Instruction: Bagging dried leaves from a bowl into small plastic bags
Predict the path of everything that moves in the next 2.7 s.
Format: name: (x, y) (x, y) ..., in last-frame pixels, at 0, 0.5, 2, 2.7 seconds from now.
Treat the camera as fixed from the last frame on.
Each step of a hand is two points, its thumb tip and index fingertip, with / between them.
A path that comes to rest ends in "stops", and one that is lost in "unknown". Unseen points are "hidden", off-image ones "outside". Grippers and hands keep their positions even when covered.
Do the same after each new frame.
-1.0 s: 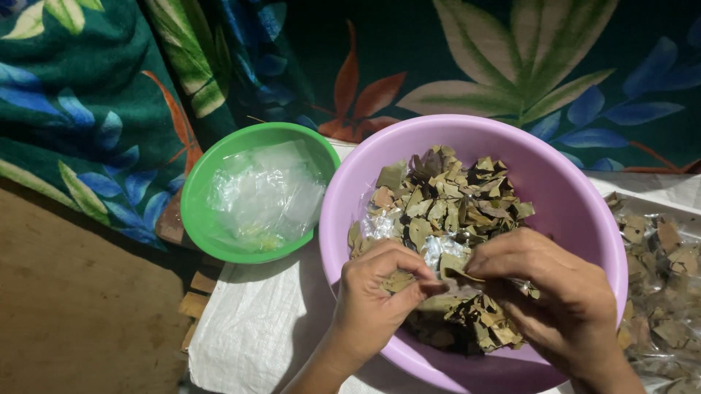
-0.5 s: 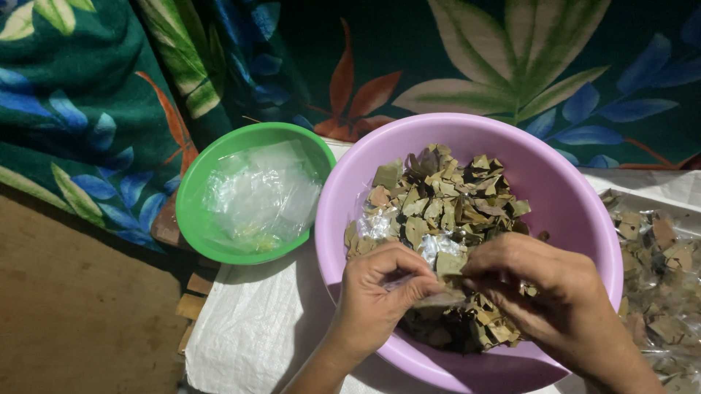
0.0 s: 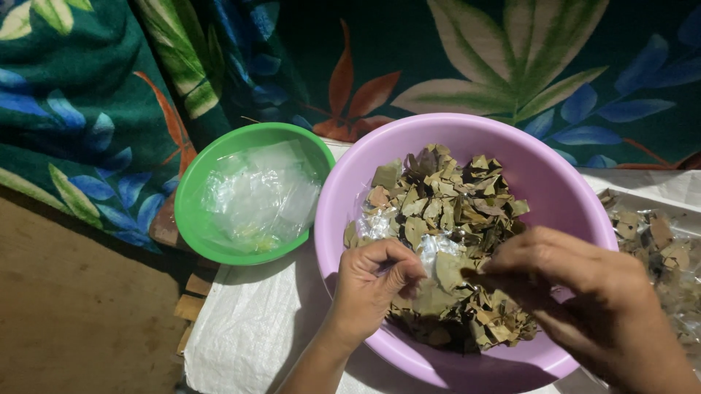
small clear plastic bag with leaves: (429, 289) (429, 285) (436, 287) (416, 275)
dried leaf piece: (473, 275) (474, 270) (460, 288) (432, 271)
left hand: (418, 266)/(421, 275) (416, 255)/(419, 257) (440, 285)/(436, 256) (426, 274)/(410, 223)
right hand: (498, 292)/(480, 277) (496, 286)/(485, 271) (477, 301)/(465, 293) (445, 276)/(433, 279)

